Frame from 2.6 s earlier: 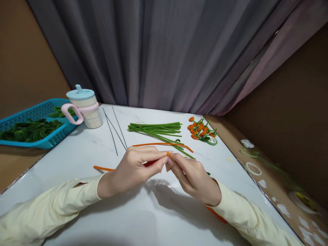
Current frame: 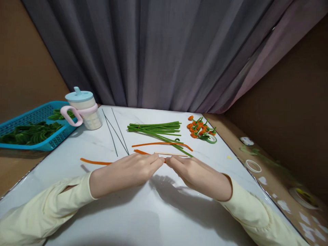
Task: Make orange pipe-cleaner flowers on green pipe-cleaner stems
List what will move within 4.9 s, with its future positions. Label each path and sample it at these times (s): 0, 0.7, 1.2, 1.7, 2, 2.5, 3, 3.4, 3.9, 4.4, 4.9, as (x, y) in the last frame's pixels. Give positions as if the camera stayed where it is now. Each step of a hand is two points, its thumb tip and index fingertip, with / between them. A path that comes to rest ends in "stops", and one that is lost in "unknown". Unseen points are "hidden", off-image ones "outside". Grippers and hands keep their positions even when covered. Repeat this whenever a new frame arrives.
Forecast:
long orange pipe cleaner: (165, 161) (166, 166) (169, 172) (166, 169) (166, 171) (166, 172) (166, 169) (165, 166) (166, 169) (165, 172) (161, 169)
left hand: (148, 163)/(156, 168) (159, 170)/(160, 175) (149, 171)/(162, 178) (161, 172)/(164, 176) (161, 172)/(161, 181) (151, 172)/(155, 180) (149, 172)/(156, 176) (152, 168)/(157, 172) (157, 170)/(151, 178) (153, 172)/(152, 180) (151, 171)/(153, 172)
right hand: (179, 165)/(172, 172) (176, 167)/(164, 166) (178, 168)/(170, 175) (176, 168)/(168, 172) (177, 167)/(170, 175) (177, 169)/(170, 177) (179, 169)/(168, 175) (177, 165)/(168, 173) (173, 169)/(166, 177) (178, 174)/(168, 180) (167, 172)/(166, 177)

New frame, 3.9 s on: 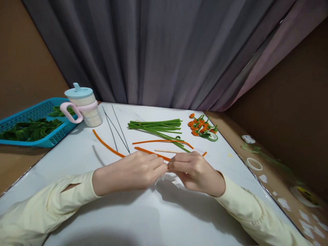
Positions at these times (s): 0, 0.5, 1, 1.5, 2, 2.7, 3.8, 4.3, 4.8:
long orange pipe cleaner: (168, 166) (167, 169) (162, 166) (162, 161) (162, 162) (164, 165) (163, 159) (168, 156) (171, 152)
left hand: (159, 167)/(153, 175) (155, 169)/(153, 177) (152, 168)/(154, 170) (158, 166)/(153, 167) (159, 163)/(154, 164) (163, 163)/(159, 166) (156, 155)/(162, 156) (163, 153)/(162, 162) (171, 147)/(168, 156)
right hand: (174, 166)/(168, 175) (179, 171)/(170, 177) (168, 170)/(167, 174) (165, 162)/(163, 166) (167, 161)/(165, 166) (165, 166)/(168, 168) (168, 148)/(171, 147) (194, 155)/(187, 156) (186, 150)/(180, 143)

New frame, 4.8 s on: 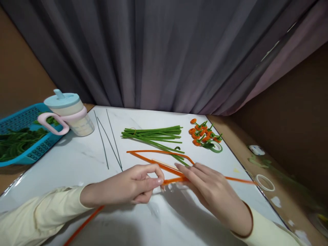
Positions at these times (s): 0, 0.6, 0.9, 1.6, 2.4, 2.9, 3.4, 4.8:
long orange pipe cleaner: (164, 182) (171, 194) (172, 195) (165, 178) (156, 161) (156, 156) (162, 160) (165, 159)
left hand: (165, 179)/(161, 190) (157, 191)/(163, 191) (157, 188)/(161, 197) (166, 177)/(163, 188) (157, 160)/(157, 170) (155, 155)/(147, 172) (146, 166)/(163, 166) (154, 165)/(164, 167)
right hand: (184, 180)/(177, 168) (171, 200)/(184, 217) (185, 194)/(184, 209) (182, 163)/(176, 160) (174, 166)/(168, 164) (173, 167)/(170, 174) (161, 169)/(152, 169) (165, 166)/(150, 170)

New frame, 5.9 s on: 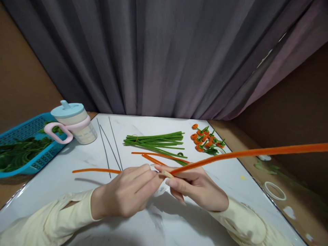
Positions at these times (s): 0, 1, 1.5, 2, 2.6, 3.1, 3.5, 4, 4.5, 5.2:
long orange pipe cleaner: (169, 174) (163, 173) (164, 181) (168, 186) (166, 178) (165, 174) (165, 172) (166, 168) (164, 165) (166, 168)
thin wooden stick: (171, 177) (167, 175) (166, 183) (168, 189) (170, 177) (169, 173) (168, 172) (171, 176) (175, 169) (180, 183)
left hand: (155, 185)/(164, 183) (154, 175)/(157, 186) (158, 186)/(157, 196) (164, 193)/(160, 203) (165, 179)/(168, 186) (163, 184)/(169, 181) (155, 184)/(162, 177) (155, 177)/(158, 178) (157, 172)/(164, 174) (164, 170)/(161, 187)
right hand: (166, 179)/(151, 168) (164, 181)/(165, 176) (164, 187)/(167, 190) (168, 190)/(169, 194) (171, 175)/(169, 180) (168, 170)/(168, 179) (166, 167)/(167, 180) (166, 163)/(166, 175) (174, 157)/(169, 160) (170, 166)/(155, 165)

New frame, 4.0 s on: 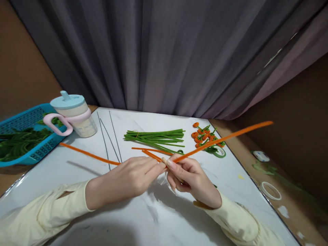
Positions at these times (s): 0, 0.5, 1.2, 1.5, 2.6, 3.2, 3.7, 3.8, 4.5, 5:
long orange pipe cleaner: (168, 165) (166, 161) (169, 164) (168, 165) (165, 160) (166, 161) (176, 185) (176, 183) (172, 180) (170, 177)
thin wooden stick: (173, 172) (177, 165) (182, 180) (182, 180) (181, 181) (180, 178) (214, 186) (211, 184) (203, 177) (206, 180)
left hand: (157, 172)/(159, 174) (159, 168)/(165, 170) (166, 166)/(162, 183) (167, 168)/(157, 187) (156, 171)/(161, 173) (162, 165)/(169, 164) (165, 182)/(168, 188) (165, 182)/(166, 189) (157, 182)/(157, 195) (159, 181)/(159, 190)
right hand: (169, 159)/(168, 171) (177, 153)/(172, 157) (173, 162)/(157, 161) (169, 165)/(170, 185) (166, 157)/(155, 167) (173, 159)/(158, 155) (196, 190)/(188, 191) (189, 184)/(180, 180) (170, 182)/(173, 186) (174, 177)/(174, 187)

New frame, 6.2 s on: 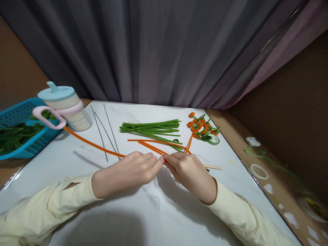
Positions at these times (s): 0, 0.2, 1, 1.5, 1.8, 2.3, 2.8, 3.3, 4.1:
long orange pipe cleaner: (163, 159) (163, 162) (166, 164) (166, 167) (165, 169) (167, 168) (161, 154) (156, 146) (166, 149)
thin wooden stick: (197, 165) (197, 165) (198, 162) (196, 164) (195, 165) (194, 165) (198, 153) (176, 161) (188, 166)
left hand: (149, 162)/(156, 164) (152, 166)/(152, 169) (158, 167)/(162, 166) (160, 170)/(161, 169) (161, 173)/(157, 173) (159, 168)/(161, 167) (146, 155)/(151, 163) (159, 141)/(150, 154) (164, 152)/(162, 161)
right hand: (167, 161)/(167, 164) (167, 163)/(167, 168) (167, 164)/(167, 169) (167, 168)/(168, 175) (167, 170)/(172, 178) (171, 168)/(173, 176) (184, 146)/(177, 140) (170, 162)/(165, 157) (175, 142)/(166, 149)

